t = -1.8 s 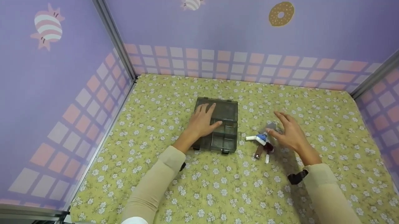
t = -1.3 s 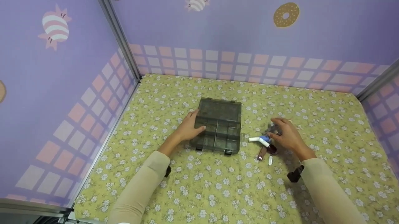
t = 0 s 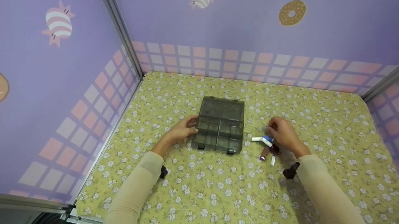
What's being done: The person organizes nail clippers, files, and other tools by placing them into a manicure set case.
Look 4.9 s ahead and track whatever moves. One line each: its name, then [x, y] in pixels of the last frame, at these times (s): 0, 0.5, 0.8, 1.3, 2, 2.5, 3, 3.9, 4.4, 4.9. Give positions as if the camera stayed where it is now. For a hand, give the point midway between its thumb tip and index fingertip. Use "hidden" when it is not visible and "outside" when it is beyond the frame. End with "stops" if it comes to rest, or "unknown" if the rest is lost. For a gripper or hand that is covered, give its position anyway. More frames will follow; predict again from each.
thin metal manicure tool: [264, 128] [256, 124] [259, 129] [256, 127] [231, 125] [231, 128] [231, 128] [231, 128] hidden hidden
thin metal manicure tool: hidden hidden hidden hidden hidden hidden hidden [258, 128] [231, 126] [223, 126]
right hand: [265, 125] [254, 122] [259, 126] [255, 123] [230, 123] [254, 121] [258, 128] [257, 124] [230, 124] [220, 124]

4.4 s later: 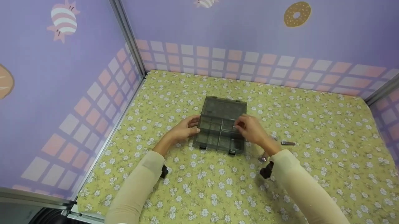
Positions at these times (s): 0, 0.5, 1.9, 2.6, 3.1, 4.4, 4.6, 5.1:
thin metal manicure tool: hidden hidden hidden [267, 136] [266, 139] [233, 129] [233, 129] hidden
right hand: [232, 124] [222, 124] [265, 132] [266, 135] [265, 137] [238, 122] [245, 125] [261, 137]

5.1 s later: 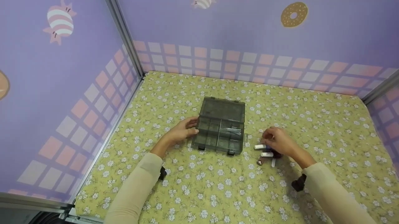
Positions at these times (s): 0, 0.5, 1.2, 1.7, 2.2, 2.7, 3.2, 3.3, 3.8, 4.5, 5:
blue nail polish bottle with white cap: [263, 147] [265, 146] [261, 137] [244, 131] [233, 136] [228, 141] stops
dark red nail polish bottle with white cap: [271, 154] [271, 154] [271, 154] [271, 154] [271, 154] [271, 154] [271, 154] [271, 154] [270, 155] [271, 153] [253, 143]
right hand: [259, 137] [263, 143] [258, 135] [242, 130] [230, 134] [231, 135] [254, 134] [259, 135] [266, 147] [268, 151] [251, 142]

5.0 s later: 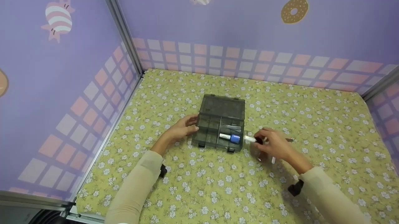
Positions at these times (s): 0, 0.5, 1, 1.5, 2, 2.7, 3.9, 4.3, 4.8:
dark red nail polish bottle with white cap: [254, 139] [233, 136] [228, 144] stops
large reddish-brown nail clipper: [262, 156] [262, 156] [262, 156] [262, 156] [264, 156] [262, 154] [215, 127] [202, 128] [203, 129]
right hand: [251, 139] [230, 136] [232, 137] [253, 142] [260, 149] [262, 152] [215, 128] [203, 128] [203, 130]

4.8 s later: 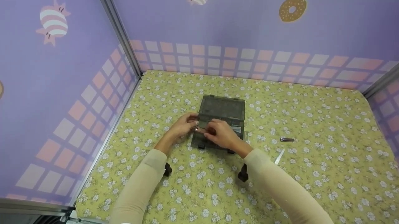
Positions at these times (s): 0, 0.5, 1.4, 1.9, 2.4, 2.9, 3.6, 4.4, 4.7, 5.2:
small silver nail clipper: [287, 139] [287, 139] [287, 139] [286, 140] [268, 134] [236, 128] [205, 131] [207, 145] stops
right hand: [202, 131] [218, 131] [280, 135] [280, 138] [263, 133] [233, 127] [202, 129] [223, 127] [242, 131] [266, 141]

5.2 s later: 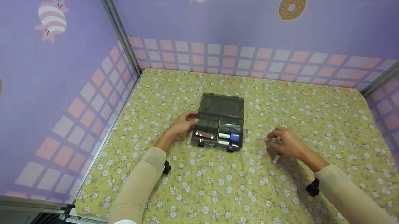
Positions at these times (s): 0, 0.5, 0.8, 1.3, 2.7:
flat metal nail file: [277, 158] [277, 157] [278, 157] [272, 146] [211, 117]
right hand: [265, 138] [273, 148] [276, 151] [271, 147] [213, 116]

